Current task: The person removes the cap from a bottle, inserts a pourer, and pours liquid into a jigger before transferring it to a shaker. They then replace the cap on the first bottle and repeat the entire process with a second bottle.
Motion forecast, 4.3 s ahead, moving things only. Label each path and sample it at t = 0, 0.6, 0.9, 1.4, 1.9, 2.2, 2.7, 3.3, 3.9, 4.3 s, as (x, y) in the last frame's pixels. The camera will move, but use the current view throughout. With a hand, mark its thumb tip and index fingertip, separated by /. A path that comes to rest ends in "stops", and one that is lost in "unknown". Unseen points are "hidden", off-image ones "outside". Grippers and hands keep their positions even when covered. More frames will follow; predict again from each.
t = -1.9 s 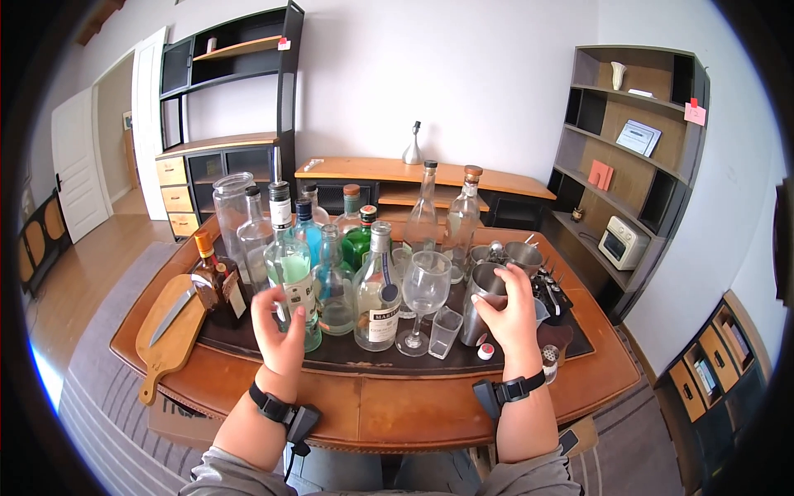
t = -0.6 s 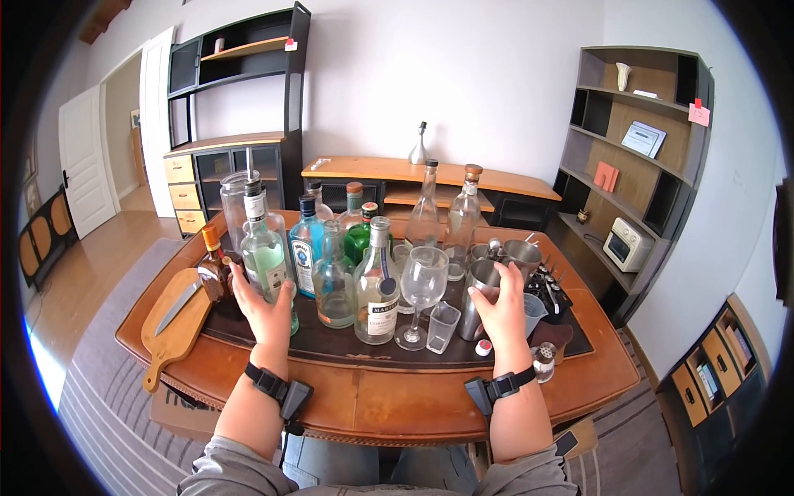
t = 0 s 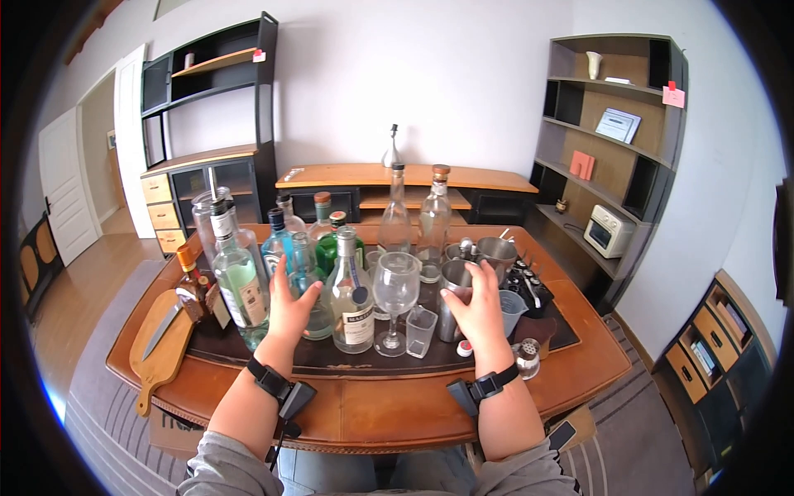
clear bottle with green and orange label: (309, 291) (309, 291) (309, 291) (309, 291) (303, 301) (302, 304) (304, 308) (301, 319) stops
left hand: (317, 288)/(283, 257) (322, 306)/(271, 265) (325, 306)/(274, 265) (322, 308)/(281, 267) (306, 300)/(285, 279) (308, 302)/(284, 278) (300, 295)/(285, 282) (305, 302)/(288, 294) stops
right hand: (445, 294)/(469, 267) (444, 294)/(467, 269) (443, 294)/(465, 270) (444, 294)/(465, 269) (445, 294)/(464, 268) (444, 293)/(464, 269) (444, 294)/(464, 268) (445, 292)/(466, 264) (445, 292)/(471, 263) (556, 251)/(564, 239)

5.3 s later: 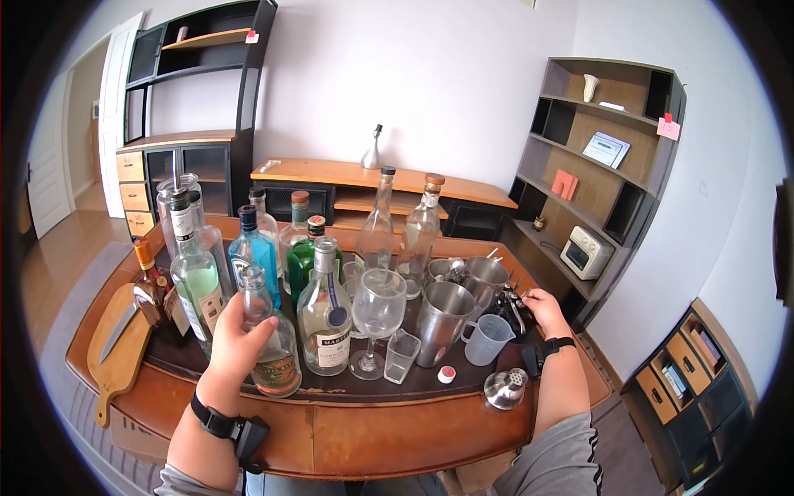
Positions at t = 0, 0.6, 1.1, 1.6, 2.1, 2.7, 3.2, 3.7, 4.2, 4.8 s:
clear bottle with green and orange label: (269, 340) (269, 342) (267, 345) (265, 355) (264, 356) (266, 359) (267, 362) (266, 362) (269, 354) (271, 355)
metal pourer with black stopper: (517, 301) (528, 295) (563, 232) (247, 244) (249, 264) (251, 266) (253, 273) (260, 281) (259, 272) (254, 272)
left hand: (274, 320)/(260, 309) (273, 322)/(260, 310) (272, 326)/(259, 309) (273, 339)/(270, 323) (273, 338)/(271, 323) (273, 337)/(275, 315) (272, 339)/(275, 315) (274, 340)/(276, 309) (271, 337)/(270, 314) (270, 336)/(267, 314)
right hand: (523, 300)/(522, 301) (533, 290)/(534, 290) (589, 217)/(582, 219) (246, 231)/(262, 229) (241, 257)/(252, 261) (250, 266)/(239, 267) (253, 274)/(244, 275) (253, 334)/(264, 290) (425, 329)/(425, 318) (402, 345)/(409, 347)

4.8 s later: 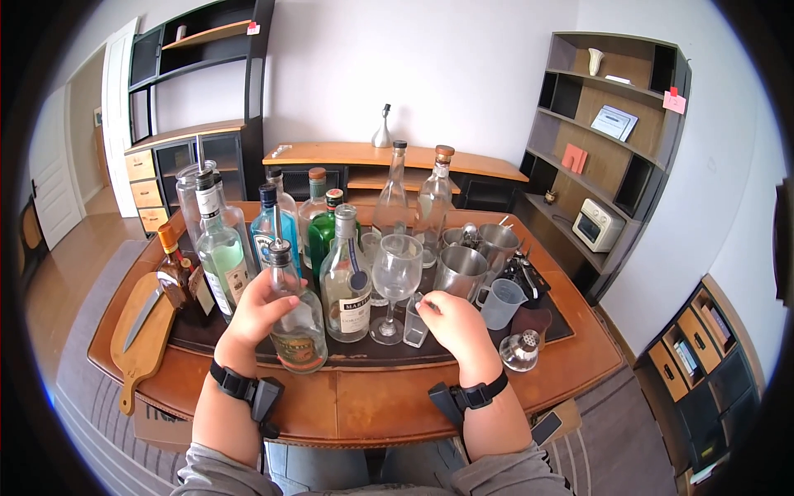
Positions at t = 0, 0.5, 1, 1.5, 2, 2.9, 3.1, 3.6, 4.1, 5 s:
small clear measuring cup: (416, 324) (416, 321) (418, 325) (431, 330) (443, 329) stops
clear Martell bottle: (346, 281) (346, 281) (346, 281) (346, 281) (346, 281) (346, 281) (346, 281) (348, 281) (336, 276) (326, 270)
right hand: (420, 306)/(426, 309) (411, 319)/(432, 327) (411, 326)/(431, 328) (425, 331)/(445, 335) (439, 330)/(457, 332) (466, 293)/(474, 304) (408, 326)/(421, 331) (363, 363)/(349, 331) (358, 357)/(347, 318) (381, 325)/(385, 320)

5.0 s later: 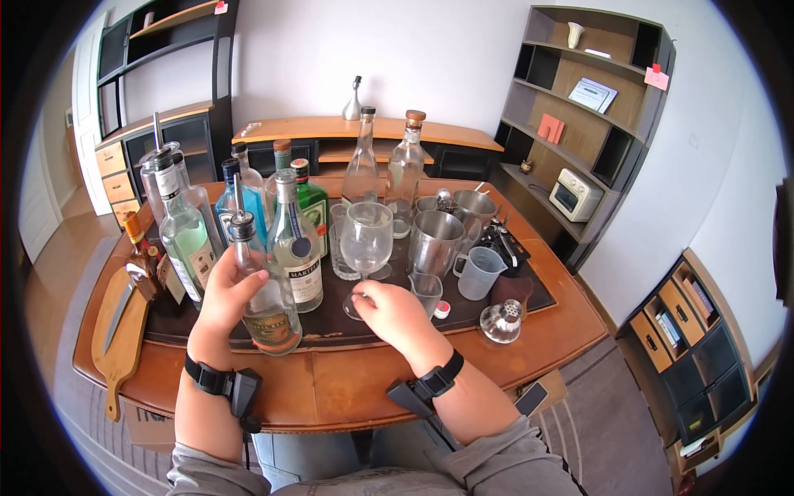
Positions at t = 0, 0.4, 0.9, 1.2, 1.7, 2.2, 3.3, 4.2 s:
metal pourer with black stopper: (241, 217) (245, 216) (252, 215) stops
steel shaker tin: (434, 244) (434, 244) (434, 244) (434, 244) (437, 248) (456, 252) stops
steel double jigger: hidden hidden hidden hidden (401, 258) (401, 258) hidden (384, 284)
clear wine glass: (366, 250) (366, 250) (350, 251) stops
right hand: (354, 300)/(358, 295) (355, 317)/(354, 295) (349, 324)/(349, 299) (425, 246)/(424, 235) (436, 254)/(458, 253) (460, 262)/(482, 260) (384, 249)/(387, 247) (411, 271)/(413, 266)

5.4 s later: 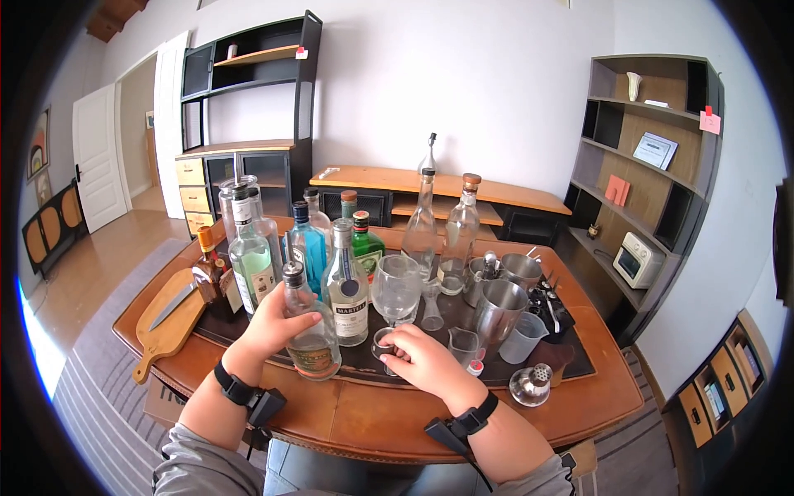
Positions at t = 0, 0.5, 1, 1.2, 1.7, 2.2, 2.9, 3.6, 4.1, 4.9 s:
clear bottle with green and orange label: (309, 332) (310, 344) (284, 335) (277, 335) (249, 333) (244, 326) (240, 319) (240, 316) (240, 316) (247, 333)
metal pourer with black stopper: (293, 265) (323, 291) (350, 322) (345, 324) (345, 337) stops
left hand: (318, 315)/(309, 297) (333, 338)/(317, 311) (313, 352)/(302, 322) (307, 354)/(296, 325) (298, 353)/(298, 328) (295, 346)/(298, 323) (295, 344)/(303, 321) (295, 342)/(303, 319) (297, 343)/(303, 320) (297, 353)/(301, 330)
right hand: (384, 359)/(384, 348) (383, 364)/(382, 358) (394, 352)/(384, 337) (396, 350)/(389, 336) (398, 352)/(392, 329) (390, 362)/(392, 323) (386, 367)/(385, 349) (383, 365)/(383, 354) stops

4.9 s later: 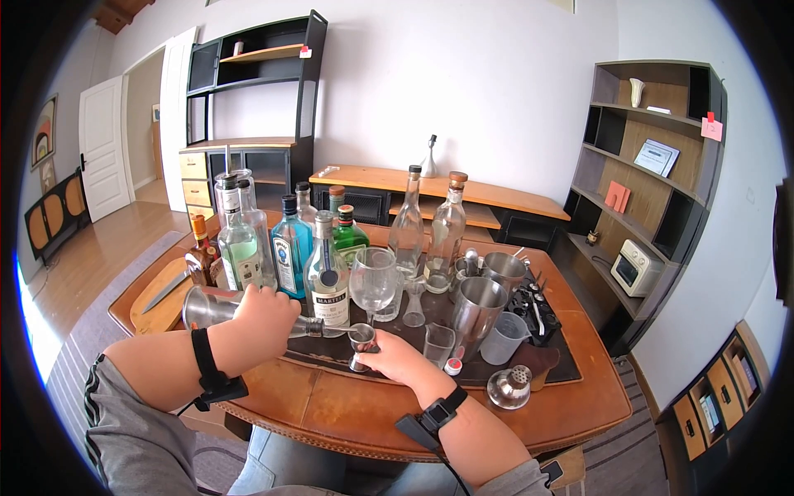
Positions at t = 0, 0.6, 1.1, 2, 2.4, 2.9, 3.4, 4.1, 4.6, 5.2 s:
clear bottle with green and orange label: (228, 315) (261, 320) (278, 308) stops
metal pourer with black stopper: (323, 329) (278, 251) stops
steel double jigger: (361, 347) (361, 347) (362, 349) (386, 325) (513, 283) (527, 280) (515, 279) (515, 283) (509, 284) (413, 335)
left hand: (275, 337)/(280, 316) (282, 306)/(268, 279) (291, 292)/(279, 273) (292, 294)/(281, 275) (292, 293)/(281, 273) stops
right hand: (355, 355)/(358, 348) (351, 357)/(357, 351) (353, 358)/(359, 357) (374, 337)/(379, 334) (499, 284)/(505, 282) (515, 286)/(525, 290) (513, 293)/(519, 280) (521, 292)/(515, 275) (514, 293)/(508, 275) (395, 350)/(402, 330)

